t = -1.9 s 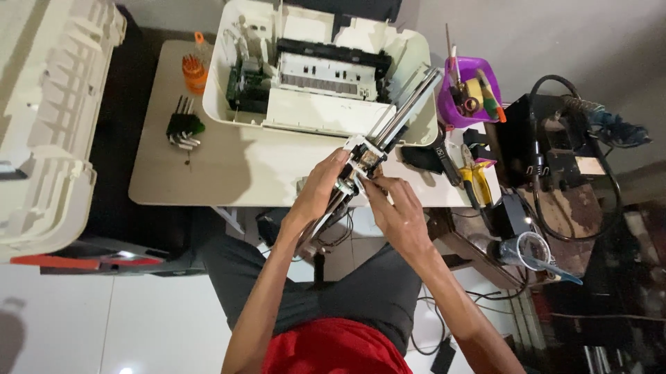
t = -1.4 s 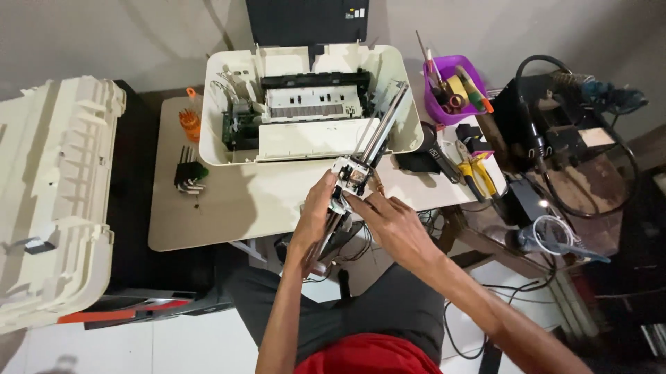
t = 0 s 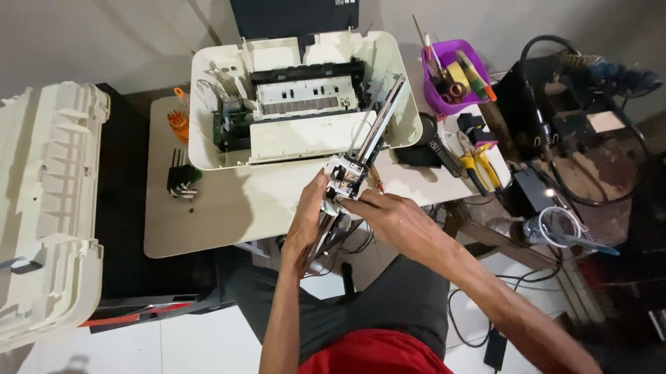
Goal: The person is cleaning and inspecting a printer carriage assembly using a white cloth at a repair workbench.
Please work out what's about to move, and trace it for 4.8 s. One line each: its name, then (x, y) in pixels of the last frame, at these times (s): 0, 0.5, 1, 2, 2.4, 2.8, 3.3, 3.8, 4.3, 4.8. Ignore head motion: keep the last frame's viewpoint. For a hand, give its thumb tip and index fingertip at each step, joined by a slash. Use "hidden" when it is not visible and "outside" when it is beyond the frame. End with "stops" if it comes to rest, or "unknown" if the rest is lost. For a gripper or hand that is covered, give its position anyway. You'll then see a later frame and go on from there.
stained white cloth: hidden (360, 186) (359, 175) (357, 172) (357, 172) (357, 175) (383, 189) (394, 176) (397, 185) (399, 195)
right hand: (367, 212)/(347, 207) (373, 187)/(353, 185) (376, 185)/(354, 180) (371, 184)/(353, 179) (376, 189)/(356, 184) (374, 190)/(352, 184) (392, 195)/(384, 196) (392, 186)/(386, 180) (394, 188)/(392, 182) (396, 188)/(399, 184)

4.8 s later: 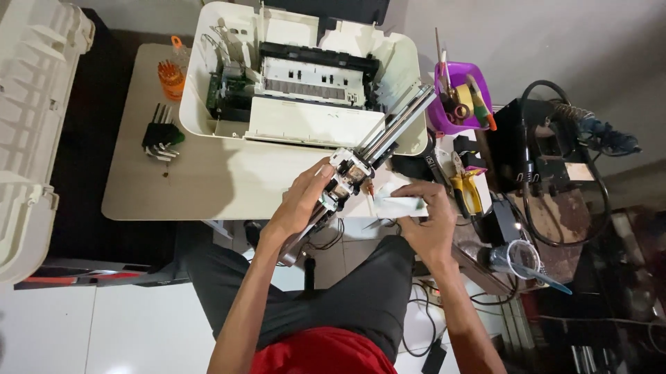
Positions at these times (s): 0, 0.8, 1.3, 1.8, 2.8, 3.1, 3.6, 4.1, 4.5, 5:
stained white cloth: (400, 205) (393, 201) (395, 199) (393, 193) (386, 199) (390, 192) (388, 199) (363, 181) (370, 179) (364, 176)
right hand: (398, 197)/(404, 193) (391, 206)/(394, 192) (401, 206)/(398, 195) (402, 193)/(399, 191) (395, 194)/(394, 192) (388, 196)/(397, 187) (390, 195)/(389, 188) (372, 190)/(362, 185) (376, 194)/(354, 178) (380, 194)/(355, 181)

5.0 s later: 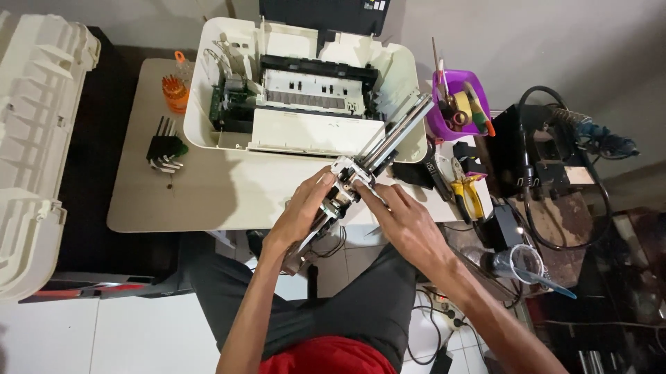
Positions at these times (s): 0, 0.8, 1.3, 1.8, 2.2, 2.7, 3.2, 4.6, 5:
stained white cloth: (365, 184) (365, 182) (364, 180) (365, 180) (368, 182) (376, 200) (363, 178) hidden hidden
right hand: (381, 202)/(356, 189) (378, 204)/(357, 189) (376, 203)/(356, 186) (379, 199)/(356, 180) (383, 204)/(360, 185) (384, 216)/(372, 202) (372, 194)/(356, 186) (368, 192)/(353, 186) (381, 199)/(357, 192)

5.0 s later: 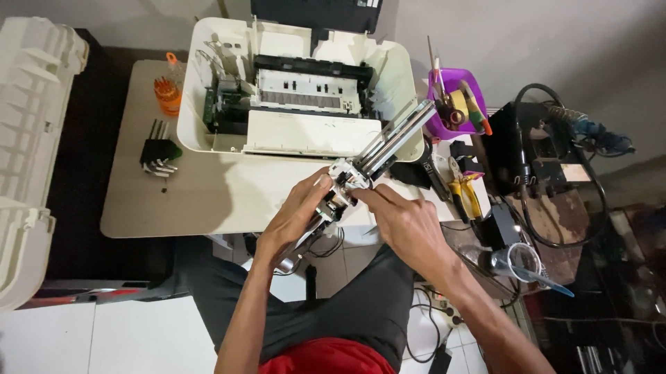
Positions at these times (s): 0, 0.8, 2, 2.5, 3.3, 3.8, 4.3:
printer carriage assembly with metal rail: (348, 179) (347, 179) (343, 178) (344, 178) (336, 187) (334, 205) (332, 209)
stained white cloth: hidden hidden (367, 194) (368, 195) (384, 224) (384, 238) (377, 223)
left hand: (326, 176)/(330, 170) (324, 176)/(331, 168) (316, 171)/(321, 167) (315, 184)/(324, 167) (319, 218)/(312, 182) (307, 223)/(314, 199) (306, 222)/(302, 199)
right hand: (378, 202)/(353, 195) (390, 213)/(364, 195) (372, 210)/(358, 196) (374, 210)/(357, 200) (391, 232)/(380, 223) (386, 243)/(386, 231) (369, 221)/(371, 215)

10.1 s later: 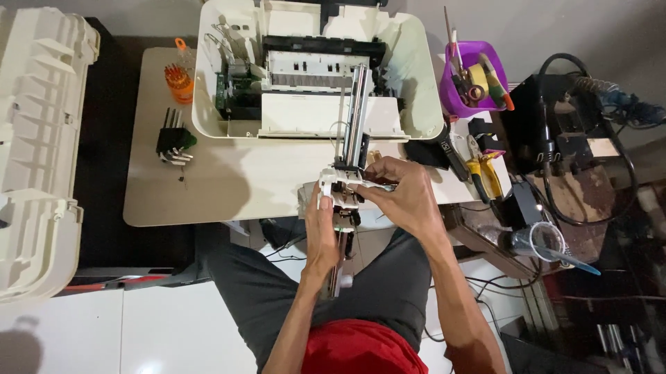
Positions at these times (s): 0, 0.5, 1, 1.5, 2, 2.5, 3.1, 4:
left hand: (323, 194)/(320, 176) (320, 198)/(317, 183) (319, 192)/(318, 173) (314, 193)/(312, 179) (314, 205)/(319, 181) (316, 199)/(317, 179) (314, 189)/(319, 171) (308, 195)/(308, 186)

